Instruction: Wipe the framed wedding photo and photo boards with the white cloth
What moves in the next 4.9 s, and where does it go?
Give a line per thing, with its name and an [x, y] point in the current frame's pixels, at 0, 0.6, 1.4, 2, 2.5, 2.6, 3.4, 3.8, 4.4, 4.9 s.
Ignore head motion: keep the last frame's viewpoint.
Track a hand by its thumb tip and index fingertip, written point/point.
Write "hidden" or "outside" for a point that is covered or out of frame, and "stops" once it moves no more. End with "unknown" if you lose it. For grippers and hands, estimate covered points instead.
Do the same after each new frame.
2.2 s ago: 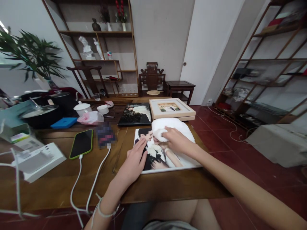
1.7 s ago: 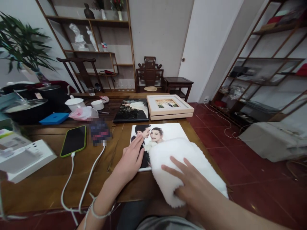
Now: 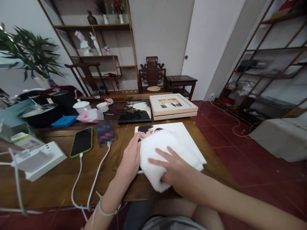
fluffy white cloth: [168, 157] [176, 133] [188, 138] [177, 147] [170, 151] [175, 147] [208, 146] [230, 118] [200, 142] [195, 146]
white wedding photo board with gold stand: [168, 144] [164, 148] [164, 146] [162, 147] [164, 149] [164, 147] [174, 134] [152, 144] [162, 152] [161, 150]
left hand: [140, 143]/[141, 134] [151, 151]/[150, 144] [150, 151]/[151, 146] [132, 139]/[130, 132] [121, 134]/[125, 127] [122, 133]/[127, 127] [151, 148]/[147, 140] [119, 143]/[122, 138] [135, 142]/[137, 139] [142, 147]/[137, 140]
right hand: [168, 178]/[162, 185] [173, 142]/[166, 144] [192, 152]/[180, 153] [181, 168]/[167, 169] [166, 171]/[150, 160] [173, 167]/[157, 150] [199, 120]/[199, 115] [220, 123]/[228, 122] [194, 151]/[198, 160] [189, 156]/[190, 163]

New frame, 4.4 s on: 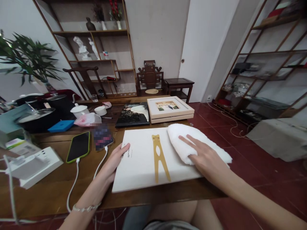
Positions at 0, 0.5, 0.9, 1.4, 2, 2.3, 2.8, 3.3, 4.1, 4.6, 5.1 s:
fluffy white cloth: [197, 145] [192, 148] [190, 146] [189, 145] [189, 148] [197, 164] [183, 140] [185, 146] [193, 163] [170, 139] [183, 151]
left hand: [133, 146]/[135, 143] [140, 150]/[135, 143] [141, 154]/[131, 143] [140, 157]/[137, 146] stops
right hand: [190, 154]/[195, 163] [186, 159]/[188, 166] [185, 155]/[185, 162] [184, 154]/[183, 160] [181, 160]/[177, 162] [187, 177]/[185, 184] [182, 151]/[173, 155] [186, 157]/[175, 160] [193, 182]/[180, 183] [167, 148]/[158, 150] [181, 165]/[170, 166]

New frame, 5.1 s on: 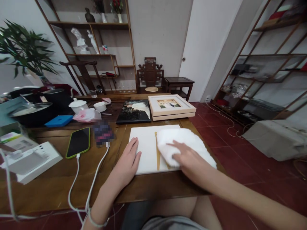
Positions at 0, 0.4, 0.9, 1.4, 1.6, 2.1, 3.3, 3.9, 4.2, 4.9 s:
fluffy white cloth: [185, 148] [165, 130] [176, 175] [162, 133] [168, 162] [162, 135] [165, 128] [187, 142] [202, 167] [198, 155]
right hand: [183, 162]/[172, 162] [163, 136]/[155, 139] [155, 191]/[155, 195] [153, 142]/[149, 144] [149, 180]/[150, 181] [155, 143]/[149, 146] [161, 133]/[155, 135] [184, 153]/[175, 156] [192, 178]/[187, 187] [198, 168]/[185, 174]

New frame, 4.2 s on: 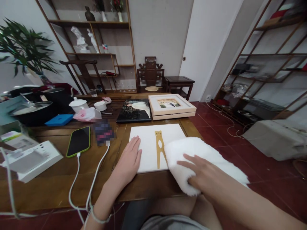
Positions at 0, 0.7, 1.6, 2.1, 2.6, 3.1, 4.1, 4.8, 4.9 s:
fluffy white cloth: [202, 166] [199, 154] [205, 172] [189, 132] [201, 158] [188, 139] [199, 158] [195, 149] [199, 163]
right hand: [192, 177]/[187, 186] [198, 167]/[185, 173] [205, 187]/[192, 193] [190, 142]/[181, 144] [204, 175]/[189, 176] [188, 150]/[176, 151] [200, 174]/[182, 173] [196, 164]/[180, 165] [204, 180]/[184, 180]

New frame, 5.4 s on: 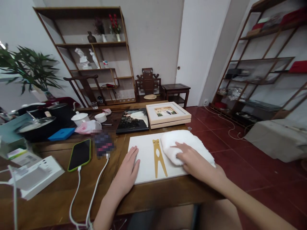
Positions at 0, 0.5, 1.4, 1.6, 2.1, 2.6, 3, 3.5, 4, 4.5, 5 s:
fluffy white cloth: [186, 149] [188, 148] [189, 156] [192, 168] [189, 156] [179, 141] [185, 170] [171, 144] [171, 160] [170, 178] [161, 149]
right hand: [190, 164]/[178, 165] [193, 164]/[181, 164] [189, 171]/[180, 175] [193, 187]/[185, 192] [193, 174]/[183, 178] [183, 152]/[175, 155] [176, 186]/[171, 190] [167, 155]/[159, 156] [164, 175]/[157, 176] [149, 198]/[152, 199] [149, 163]/[147, 164]

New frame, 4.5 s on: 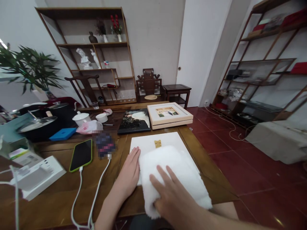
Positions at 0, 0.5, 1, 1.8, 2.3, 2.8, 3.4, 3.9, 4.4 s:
fluffy white cloth: [173, 180] [163, 149] [163, 143] [186, 144] [184, 143] [207, 178] [188, 150] [185, 148] [197, 163]
right hand: [152, 199]/[155, 201] [151, 164]/[149, 165] [159, 154]/[153, 156] [189, 158]/[178, 160] [186, 157]/[176, 159] [211, 199]/[198, 205] [192, 164]/[181, 166] [189, 159]/[179, 162] [198, 176]/[186, 180]

